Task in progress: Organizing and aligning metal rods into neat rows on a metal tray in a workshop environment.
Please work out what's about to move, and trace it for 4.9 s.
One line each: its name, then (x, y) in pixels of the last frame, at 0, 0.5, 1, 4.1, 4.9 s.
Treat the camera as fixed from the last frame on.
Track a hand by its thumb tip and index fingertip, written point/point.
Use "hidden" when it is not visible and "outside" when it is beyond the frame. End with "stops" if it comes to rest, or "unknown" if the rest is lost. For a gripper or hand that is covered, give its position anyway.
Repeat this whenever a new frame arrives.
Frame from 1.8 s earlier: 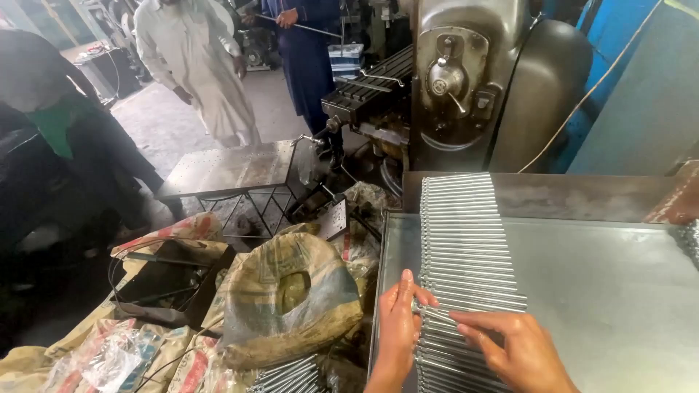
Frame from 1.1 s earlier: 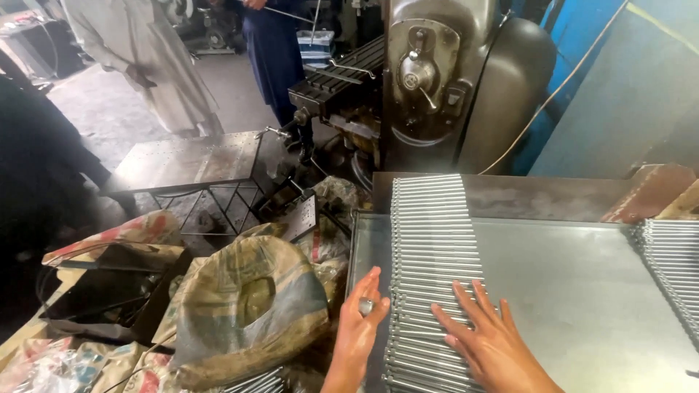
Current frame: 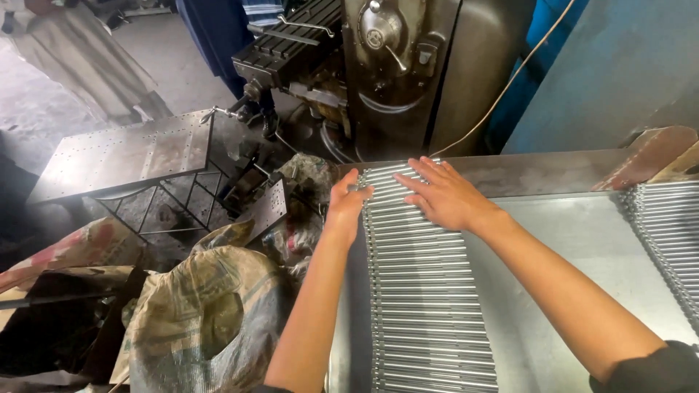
small metal ring gauge: (354, 188) (367, 192) (360, 199) outside outside
bunch of steel rods: hidden hidden hidden (602, 254) (598, 279)
left hand: (373, 190)/(354, 173) (382, 192)/(359, 170) (382, 204)/(365, 180) outside (371, 370)/outside
right hand: (405, 202)/(396, 181) (418, 184)/(435, 141) (434, 197)/(419, 188) (589, 246)/(593, 235) (581, 291)/(588, 282)

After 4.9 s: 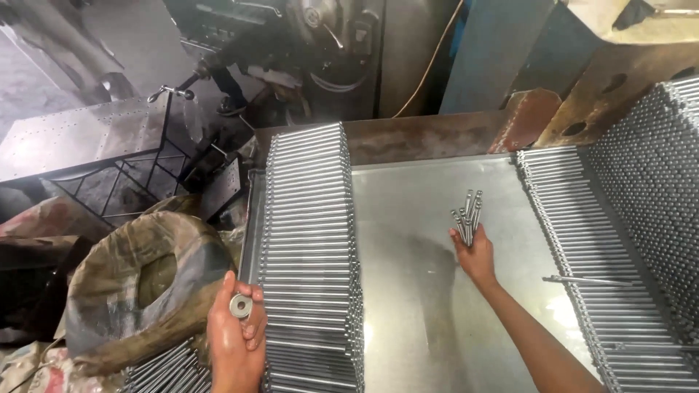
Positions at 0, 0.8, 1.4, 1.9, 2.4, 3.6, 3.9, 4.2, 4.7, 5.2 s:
bunch of steel rods: (467, 221) (315, 272) (294, 259) (290, 259) (285, 263) (277, 295) (291, 281) (273, 298) (278, 311) (285, 286)
left hand: (229, 277)/(246, 293) (277, 228)/(282, 257) (245, 215)/(272, 246) (242, 212)/(268, 244) (237, 218)/(261, 251) (227, 243)/(247, 272) (195, 247)/(220, 267) (221, 251)/(240, 283) (242, 254)/(259, 287) (243, 250)/(259, 280)
right hand: (451, 231)/(464, 225) (319, 295)/(331, 297) (325, 274)/(312, 248) (317, 273)/(308, 249) (315, 280)/(303, 256) (303, 311)/(284, 291) (326, 289)/(300, 264) (290, 323)/(279, 316) (296, 325)/(287, 310) (284, 312)/(289, 307)

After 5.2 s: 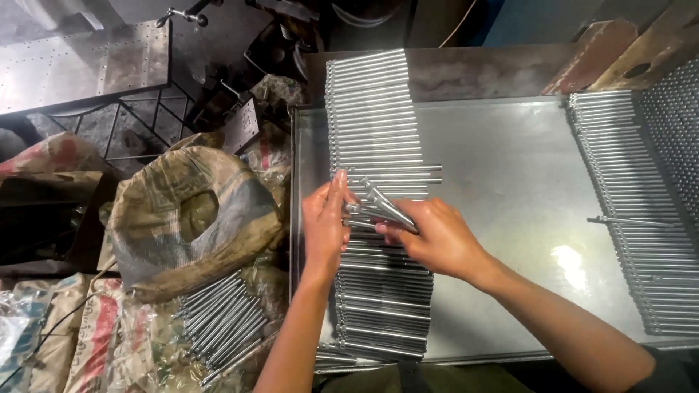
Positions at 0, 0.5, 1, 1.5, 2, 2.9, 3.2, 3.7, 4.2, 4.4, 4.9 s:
small metal ring gauge: hidden hidden hidden hidden hidden hidden (316, 205) (304, 201) (293, 198) (321, 180) (319, 102)
bunch of steel rods: (382, 210) (374, 207) (364, 220) (353, 231) (367, 234) (375, 225) (390, 201) (355, 218) (384, 190) hidden hidden
left hand: (338, 172)/(352, 204) (291, 172)/(321, 194) (320, 180)/(344, 205) (316, 175)/(342, 208) (312, 174)/(335, 194) (301, 179)/(330, 205) (299, 171)/(328, 188) (310, 177)/(334, 205) (316, 189)/(306, 168) (343, 171)/(325, 142) (338, 97)/(318, 74)
right hand: (384, 234)/(385, 231) (402, 227)/(386, 205) (390, 236)/(377, 217) (386, 237)/(364, 218) (389, 233)/(362, 206) (379, 220)/(362, 196) (360, 212)/(362, 190) (377, 229)/(352, 217) (394, 212)/(377, 187) (387, 183)/(367, 159) (375, 116)/(374, 77)

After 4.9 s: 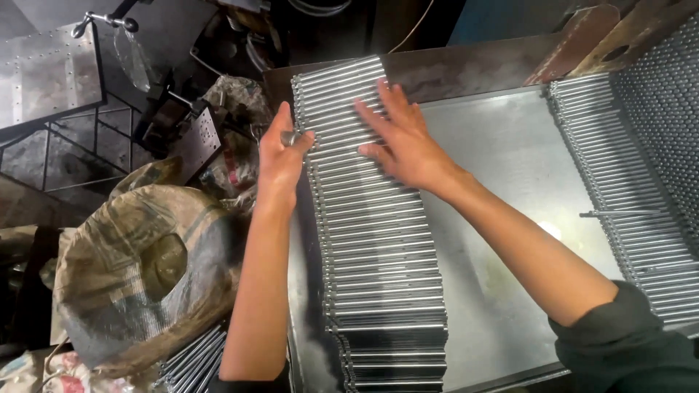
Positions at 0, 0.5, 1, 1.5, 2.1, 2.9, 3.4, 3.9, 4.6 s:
small metal ring gauge: (289, 139) (277, 147) hidden hidden outside outside hidden hidden hidden
bunch of steel rods: hidden hidden (609, 177) (539, 167) (494, 193) (480, 226) (499, 244) (388, 280) (370, 256)
right hand: (359, 151)/(353, 105) (428, 121)/(448, 75) (618, 142)/(630, 127) (535, 173)/(550, 144) (523, 194)/(516, 187) (458, 233)/(460, 223) (477, 277)/(475, 260) (365, 326)/(377, 314) (372, 290)/(373, 280)

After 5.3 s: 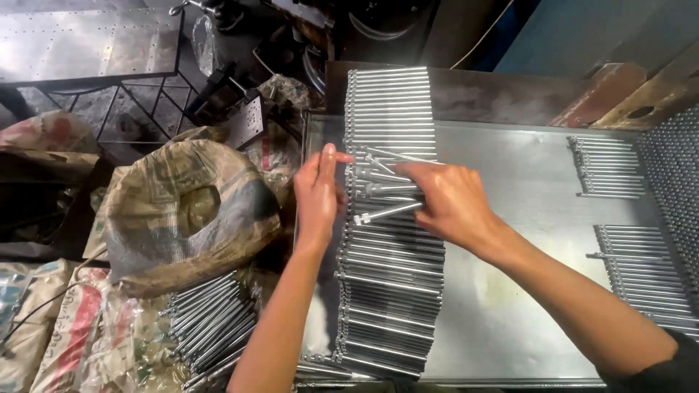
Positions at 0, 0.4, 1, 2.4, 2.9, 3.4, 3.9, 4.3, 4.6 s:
bunch of steel rods: (393, 186) (376, 217) (383, 214) (377, 241) (387, 240) (389, 219) (377, 235) (378, 247) (386, 217)
left hand: (329, 145)/(351, 164) (353, 161)/(362, 195) (352, 164)/(366, 195) (344, 182)/(364, 219) (354, 184)/(372, 217) (318, 183)/(342, 203) (319, 194)/(342, 222) (343, 195)/(360, 229) (309, 187)/(334, 215)
right hand: (421, 212)/(400, 174) (406, 245)/(396, 209) (409, 238)/(395, 208) (406, 261)/(375, 229) (401, 262)/(381, 261) (419, 237)/(389, 204) (410, 252)/(385, 229) (395, 263)/(373, 247) (410, 230)/(390, 205)

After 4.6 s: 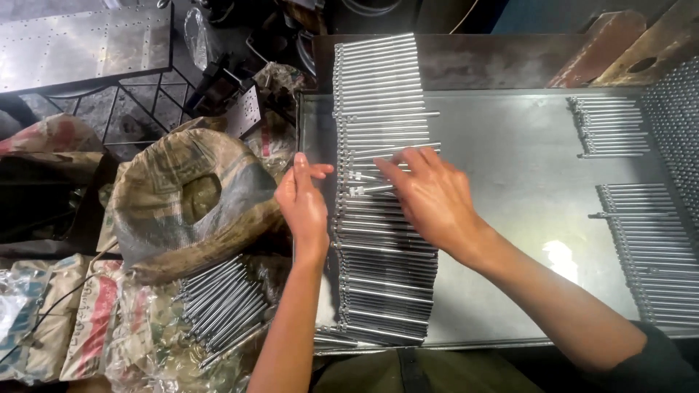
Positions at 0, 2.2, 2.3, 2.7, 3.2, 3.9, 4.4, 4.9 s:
small metal ring gauge: hidden (282, 162) hidden hidden hidden (240, 254) (259, 208) (286, 216)
bunch of steel rods: (614, 143) (614, 143) (614, 143) (603, 137) (523, 152) (484, 180) stops
left hand: (298, 157)/(325, 183) (298, 130)/(293, 126) unknown
right hand: (402, 195)/(380, 171) (562, 125)/(575, 105) (610, 128)/(632, 113) (613, 129)/(627, 120) (528, 145)/(545, 129) (501, 194)/(495, 180) (469, 184)/(476, 175) (467, 188)/(468, 197)

